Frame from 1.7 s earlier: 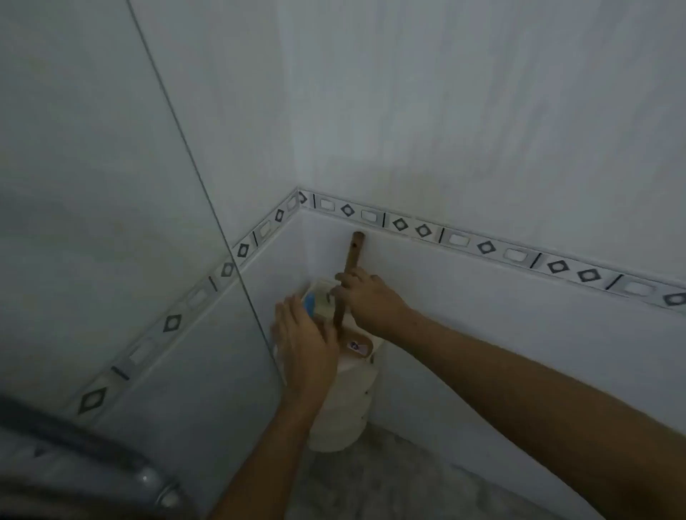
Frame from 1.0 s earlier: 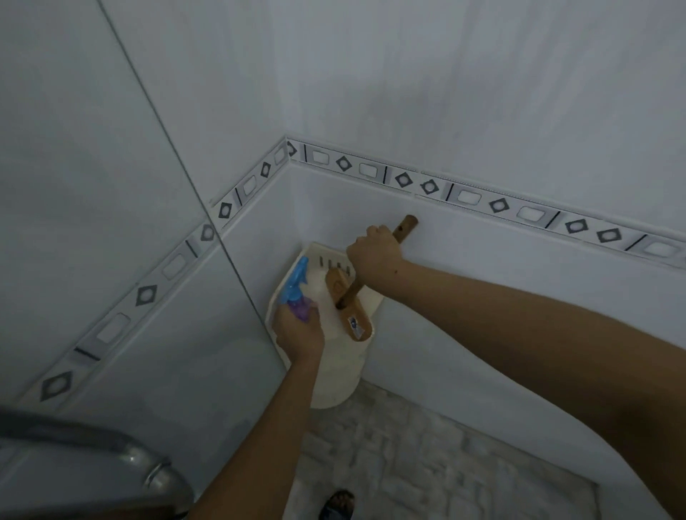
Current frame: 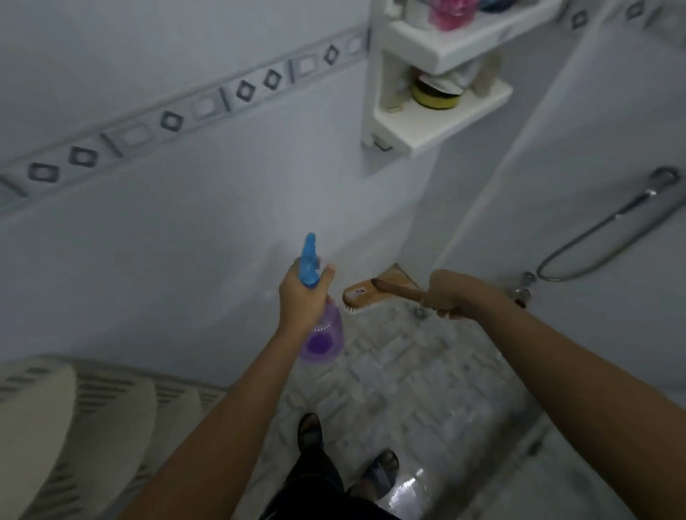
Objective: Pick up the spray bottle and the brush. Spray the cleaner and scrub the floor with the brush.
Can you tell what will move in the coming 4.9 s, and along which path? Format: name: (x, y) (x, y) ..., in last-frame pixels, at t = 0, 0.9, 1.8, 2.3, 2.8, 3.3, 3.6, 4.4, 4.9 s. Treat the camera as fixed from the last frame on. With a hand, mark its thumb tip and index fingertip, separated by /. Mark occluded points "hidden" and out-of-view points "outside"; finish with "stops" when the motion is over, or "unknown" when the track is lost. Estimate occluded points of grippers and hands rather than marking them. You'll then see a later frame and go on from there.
purple spray bottle with blue nozzle: (325, 325) (351, 348) (334, 343) (328, 337) (315, 331) (313, 329) (313, 330) (341, 330) (340, 328)
wooden scrub brush with handle: (388, 287) (417, 323) (392, 321) (377, 337) (341, 319) (345, 328) (342, 325) (380, 335) (384, 323)
left hand: (330, 265)/(321, 265) (365, 317)/(358, 329) (355, 324)/(347, 328) (349, 315)/(341, 318) (332, 305)/(328, 311) (331, 303)/(327, 309) (331, 303)/(327, 308) (361, 310)/(355, 314) (361, 304)/(352, 311)
right hand: (425, 301)/(434, 303) (413, 343)/(412, 345) (396, 341)/(398, 338) (385, 351)/(388, 351) (350, 329)/(350, 335) (355, 340)/(354, 343) (351, 338)/(351, 341) (382, 353)/(378, 354) (382, 335)/(383, 343)

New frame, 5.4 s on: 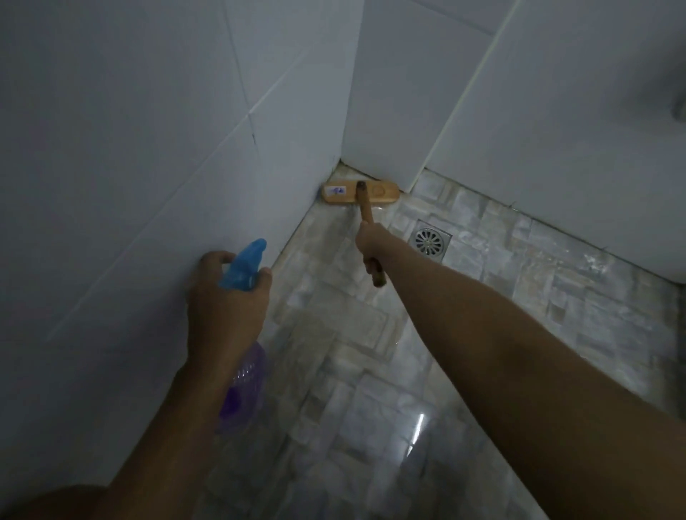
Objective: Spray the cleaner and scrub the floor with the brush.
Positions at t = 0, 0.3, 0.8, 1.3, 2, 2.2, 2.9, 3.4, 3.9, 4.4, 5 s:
purple spray bottle with blue nozzle: (248, 375) (247, 368) (231, 377) (216, 377) (208, 381) (211, 377) (224, 373) (202, 437) (157, 461) (170, 477) (240, 455)
wooden scrub brush with handle: (363, 197) (372, 250) (363, 186) (360, 183) (359, 184) (345, 206) (312, 284) (344, 323) (333, 363) (313, 370) (332, 321)
left hand: (271, 265)/(241, 257) (265, 257)/(244, 257) (252, 267)/(244, 276) (251, 264)/(244, 283) (252, 264)/(244, 278) (254, 262)/(245, 275) (259, 272)/(248, 294) (255, 326)/(232, 341) (199, 312)/(184, 340) (212, 332)/(194, 348) (300, 343)/(276, 353)
right hand: (369, 234)/(366, 247) (374, 283)/(376, 298) (349, 219)/(340, 223) (339, 209)/(330, 217) (332, 208)/(327, 215) (318, 243)/(310, 244) (325, 324)/(332, 332) (369, 356)/(383, 356) (368, 397)/(387, 394) (355, 396)/(370, 393) (345, 357)/(350, 378)

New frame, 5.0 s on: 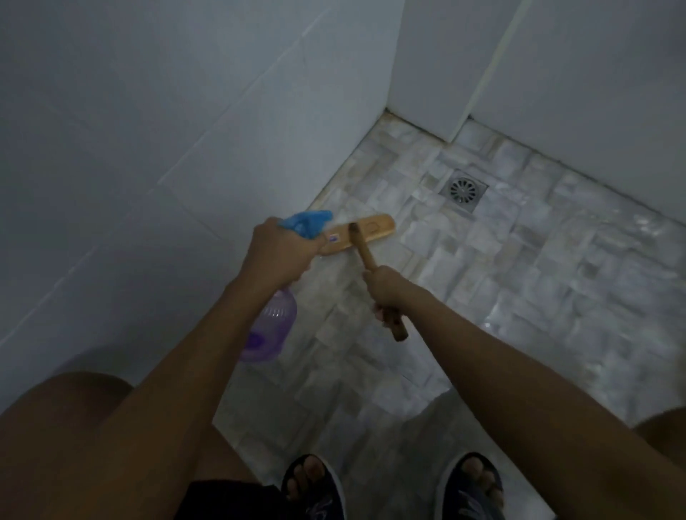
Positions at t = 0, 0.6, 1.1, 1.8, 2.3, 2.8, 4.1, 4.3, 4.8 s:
purple spray bottle with blue nozzle: (275, 312) (330, 312) (318, 294) (298, 277) (300, 273) (295, 272) (297, 275) (324, 286) (384, 312)
wooden scrub brush with handle: (359, 240) (439, 343) (459, 247) (431, 204) (408, 218) (364, 290) (355, 310) (404, 333) (479, 354)
left hand: (327, 237)/(308, 246) (403, 272)/(375, 269) (383, 239)/(364, 247) (357, 212)/(335, 224) (352, 205)/(332, 214) (347, 205)/(324, 210) (349, 213)/(335, 220) (386, 236)/(371, 239) (461, 293)/(440, 287)
right hand: (367, 271)/(370, 290) (437, 370)/(425, 391) (449, 267)/(433, 285) (423, 225)/(411, 245) (406, 250)/(398, 261) (360, 330)/(357, 346) (354, 327)/(339, 349) (401, 350)/(385, 376) (471, 365)/(451, 387)

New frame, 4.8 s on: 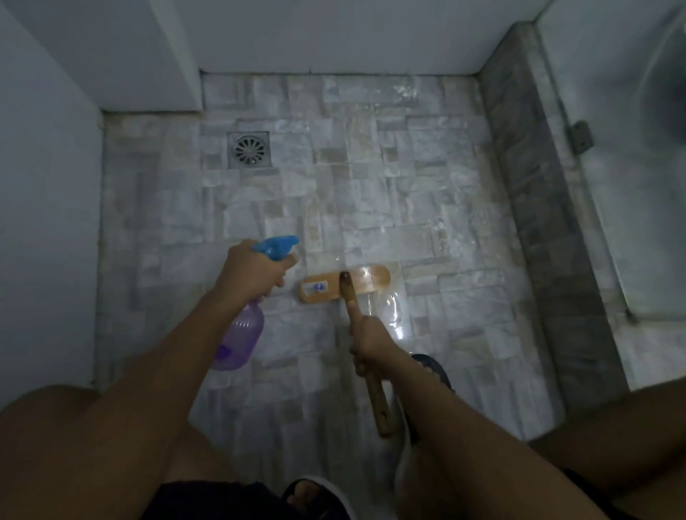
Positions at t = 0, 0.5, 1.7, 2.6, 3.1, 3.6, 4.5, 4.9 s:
purple spray bottle with blue nozzle: (244, 325) (237, 320) (253, 286) (212, 222) (149, 195) (125, 191) (126, 189) (114, 187)
wooden scrub brush with handle: (349, 292) (341, 310) (325, 226) (306, 191) (280, 147) (220, 116) (242, 111) (232, 65)
left hand: (297, 255)/(279, 261) (285, 244)/(268, 254) (282, 194)/(267, 221) (234, 131)/(225, 159) (184, 102)/(170, 127) (157, 92)/(139, 118) (156, 85)/(140, 114) (147, 88)/(131, 115)
right hand: (350, 305)/(346, 337) (343, 325)/(339, 357) (329, 236)/(322, 260) (308, 198)/(305, 234) (281, 160)/(282, 186) (222, 128)/(222, 155) (245, 135)/(244, 137) (241, 92)/(233, 91)

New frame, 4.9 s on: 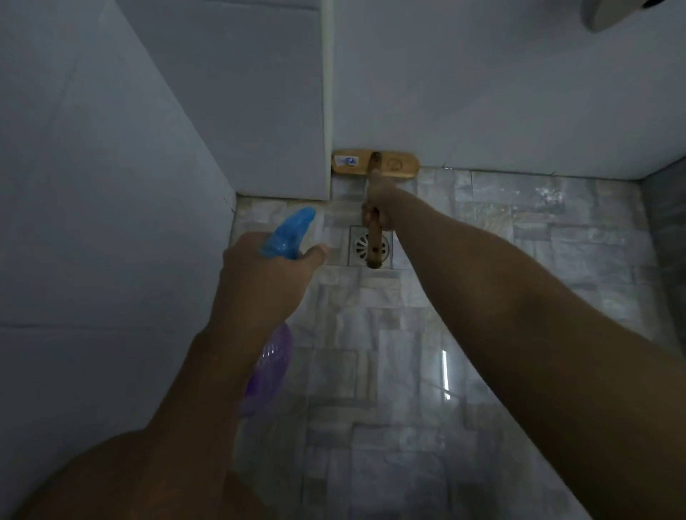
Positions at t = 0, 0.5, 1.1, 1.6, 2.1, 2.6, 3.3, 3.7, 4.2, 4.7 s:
purple spray bottle with blue nozzle: (273, 356) (274, 356) (310, 357) (336, 366) (338, 359) (337, 359) (331, 346) (324, 346) (329, 352) (339, 344)
wooden scrub brush with handle: (374, 167) (373, 175) (389, 223) (443, 303) (445, 311) (445, 293) (447, 274) (439, 184) (447, 209) (467, 310)
left hand: (323, 240)/(300, 267) (325, 240)/(302, 268) (351, 251)/(334, 272) (386, 280)/(364, 283) (383, 265)/(365, 282) (386, 265)/(365, 284) (373, 251)/(354, 267) (367, 249)/(350, 266) (372, 256)/(355, 270) (394, 257)/(371, 267)
right hand: (376, 192)/(370, 194) (363, 194)/(357, 194) (384, 252)/(386, 246) (454, 330)/(450, 344) (453, 335)/(445, 361) (450, 311)/(443, 336) (455, 293)/(450, 318) (448, 204)/(438, 218) (453, 237)/(446, 251) (473, 335)/(467, 363)

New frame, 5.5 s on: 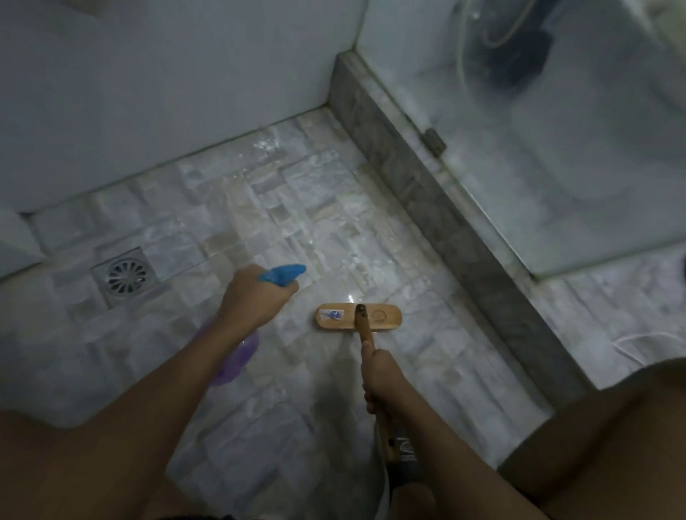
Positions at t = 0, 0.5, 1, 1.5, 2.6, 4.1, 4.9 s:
purple spray bottle with blue nozzle: (240, 348) (263, 345) (272, 334) (251, 330) (211, 342) (297, 312) (304, 307)
wooden scrub brush with handle: (362, 323) (375, 328) (377, 327) (362, 230) (314, 226) (408, 261) (412, 257)
left hand: (299, 282)/(279, 297) (336, 290)/(301, 289) (332, 273)/(302, 284) (307, 262)/(289, 271) (266, 270)/(236, 282) (352, 245)/(326, 254) (351, 240)/(331, 255)
right hand: (367, 339)/(362, 367) (381, 345)/(376, 367) (381, 345)/(376, 366) (363, 241)/(362, 267) (319, 239)/(325, 260) (412, 279)/(408, 297) (420, 276)/(426, 296)

